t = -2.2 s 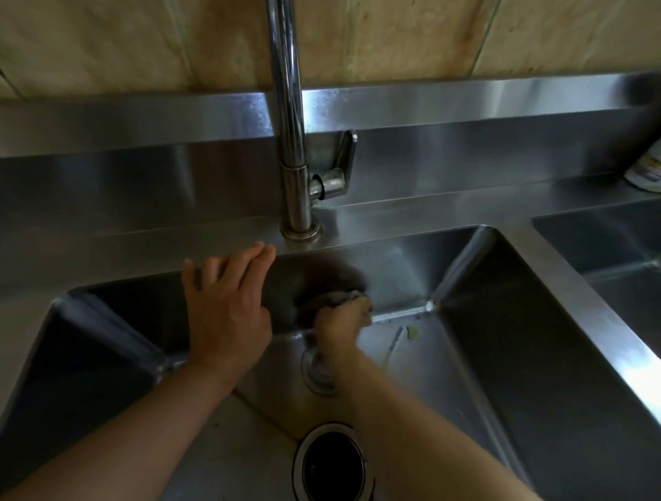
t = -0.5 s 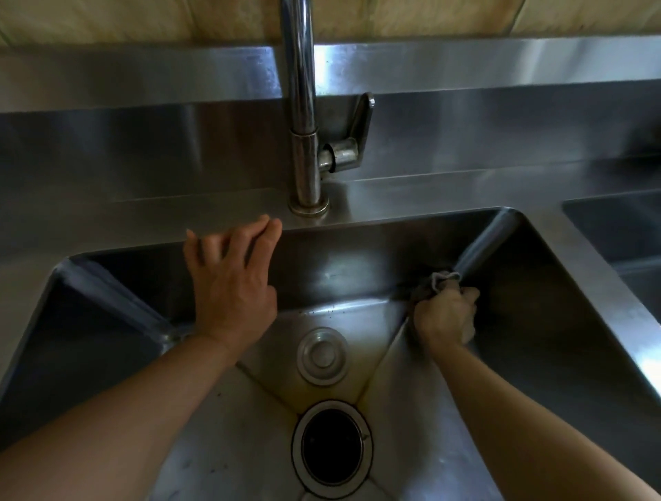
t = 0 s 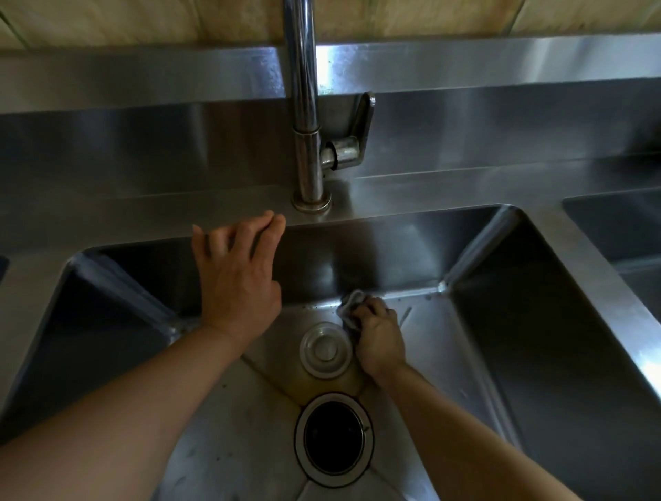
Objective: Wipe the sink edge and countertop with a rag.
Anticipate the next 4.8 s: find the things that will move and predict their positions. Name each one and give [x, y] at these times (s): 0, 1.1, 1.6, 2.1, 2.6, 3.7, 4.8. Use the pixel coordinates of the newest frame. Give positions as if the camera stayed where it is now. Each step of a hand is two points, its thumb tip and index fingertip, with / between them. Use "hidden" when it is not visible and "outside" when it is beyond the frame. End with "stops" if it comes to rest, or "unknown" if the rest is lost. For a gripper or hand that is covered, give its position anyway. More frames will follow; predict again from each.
gray-brown rag: [353, 309] [402, 306] [399, 305] [330, 403] [453, 432] outside [322, 316]
round metal drain stopper: [325, 350] [334, 422] [313, 433] [293, 450] [372, 378] [401, 352] [401, 352]
left hand: [260, 285]/[275, 220] [317, 411]/[330, 394] [284, 466]/[309, 399] [296, 472]/[303, 393] [372, 397]/[372, 346] [327, 410]/[328, 360] [253, 369]/[255, 322]
right hand: [360, 324]/[352, 311] [404, 330]/[399, 299] [397, 323]/[394, 294] [345, 406]/[316, 403] [455, 435]/[454, 385] outside/[486, 473] [322, 328]/[322, 303]

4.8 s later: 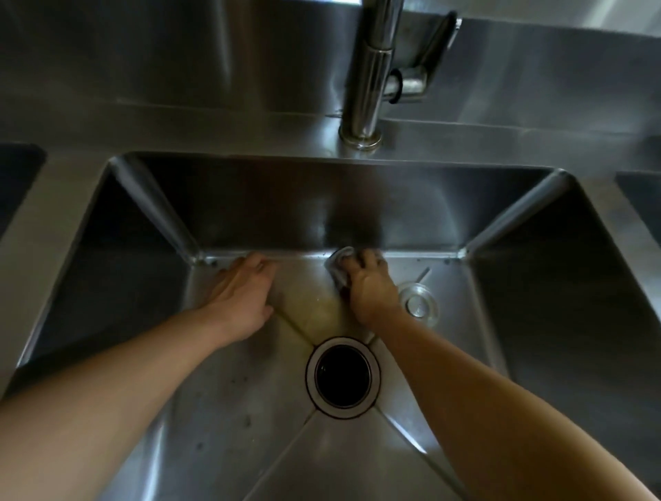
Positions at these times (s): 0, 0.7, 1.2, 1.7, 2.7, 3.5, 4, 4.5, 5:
gray-brown rag: [342, 265] [332, 246] [213, 195] [342, 190] [205, 241] [224, 253] [267, 203] [284, 208] [301, 254]
left hand: [276, 302]/[281, 259] [164, 261]/[178, 177] [109, 191]/[112, 142] [95, 197]/[109, 150] [73, 183]/[99, 142] [85, 194]/[103, 142] [96, 211]/[98, 147] [88, 202]/[100, 148] [93, 199]/[106, 143]
right hand: [341, 277]/[343, 253] [346, 248]/[347, 232] [217, 193]/[232, 183] [350, 184]/[370, 182] [184, 241]/[196, 244] [224, 240]/[237, 248] [261, 198]/[265, 197] [285, 200]/[292, 198] [314, 245]/[314, 246]

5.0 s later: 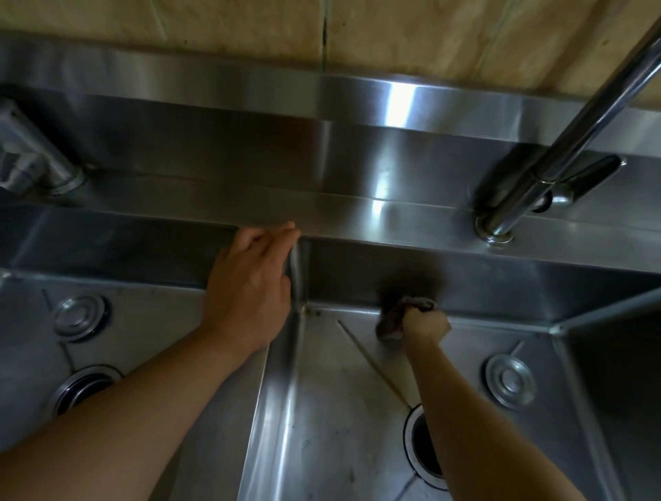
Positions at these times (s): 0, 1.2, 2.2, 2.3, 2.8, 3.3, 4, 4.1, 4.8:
gray-brown rag: [402, 315] [468, 321] [301, 362] [298, 393] [299, 462] [278, 468] [387, 454] [395, 448] [378, 489]
left hand: [277, 274]/[292, 230] [277, 270]/[294, 232] [277, 271]/[292, 233] [277, 270]/[292, 229] [269, 315]/[289, 265] [243, 436]/[249, 375] [244, 448]/[249, 380] [244, 445]/[249, 380] [252, 473]/[262, 398]
right hand: [416, 310]/[413, 309] [452, 331]/[464, 327] [293, 368]/[293, 366] [300, 404]/[288, 393] [299, 453]/[298, 442] [276, 484]/[275, 453] [404, 469]/[373, 434] [411, 460]/[390, 427] outside/[376, 479]

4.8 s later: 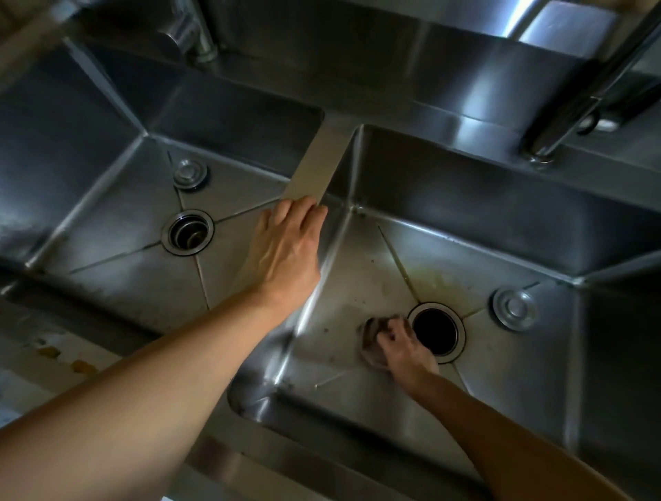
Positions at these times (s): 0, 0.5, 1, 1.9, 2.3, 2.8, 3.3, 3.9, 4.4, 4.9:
gray-brown rag: [377, 340] [387, 304] [398, 268] [423, 297] [448, 269] [469, 300] [509, 365] [456, 335] [497, 346] [498, 345]
left hand: [301, 259]/[316, 218] [354, 252]/[371, 222] [354, 279]/[360, 256] [371, 288]/[386, 267] [393, 295]/[410, 272] [393, 308]/[413, 287] [374, 330]/[389, 306] [371, 331]/[384, 320] [385, 318]/[410, 289] [346, 295]/[374, 248]
right hand: [385, 352]/[378, 335] [328, 309]/[331, 275] [406, 273]/[407, 248] [437, 299]/[420, 285] [448, 282]/[442, 253] [463, 313]/[458, 300] [527, 374]/[514, 350] [470, 343]/[464, 325] [506, 346]/[508, 318] [516, 347]/[508, 320]

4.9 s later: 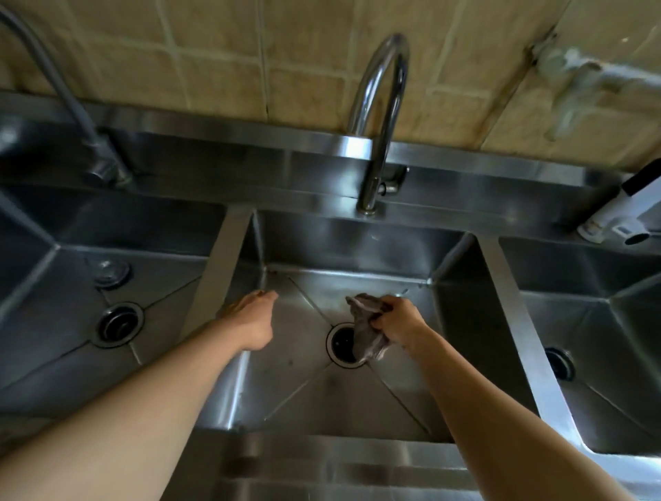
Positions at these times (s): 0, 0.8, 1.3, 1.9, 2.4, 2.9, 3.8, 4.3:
gray-brown rag: [368, 325] [240, 298] [44, 312] [68, 269] [66, 269] [33, 278] [56, 290] [48, 284]
left hand: [262, 321]/[276, 287] [88, 353]/[94, 290] outside outside outside/[10, 247] outside/[23, 268] [45, 267]/[57, 271] [50, 270]/[49, 272]
right hand: [375, 321]/[370, 308] [250, 289]/[238, 272] [48, 303]/[37, 290] [64, 254]/[80, 246] [69, 258]/[67, 259] [47, 273]/[40, 264] [85, 280]/[97, 281] [62, 267]/[71, 258]

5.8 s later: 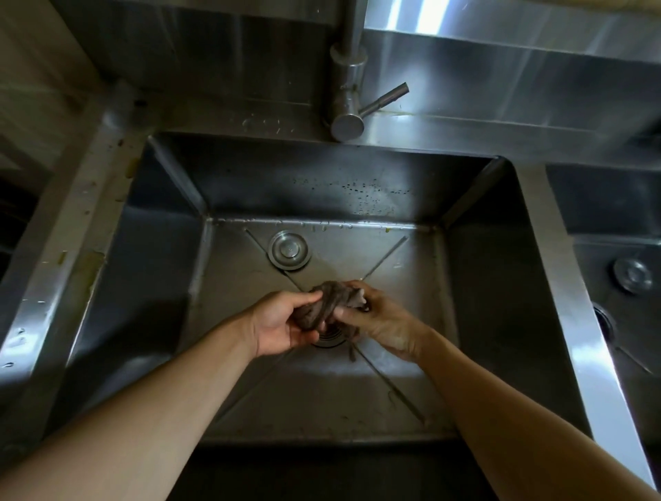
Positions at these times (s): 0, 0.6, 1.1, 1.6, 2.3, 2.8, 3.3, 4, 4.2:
gray-brown rag: [330, 306] [333, 303] [323, 279] [336, 304] [332, 303] [327, 312] [325, 304] [328, 305] [328, 310]
left hand: [325, 297]/[334, 307] [326, 289]/[326, 288] [314, 274]/[322, 290] [344, 330]/[327, 291] [338, 326]/[327, 294] [309, 310]/[320, 286] [317, 313]/[314, 309] [332, 299]/[324, 320] [336, 308]/[330, 329]
right hand: [332, 315]/[327, 293] [354, 286]/[338, 280] [332, 294]/[328, 255] [323, 266]/[328, 287] [327, 263]/[331, 289] [314, 292]/[313, 305] [325, 297]/[314, 295] [334, 293]/[338, 287] [335, 289]/[346, 285]

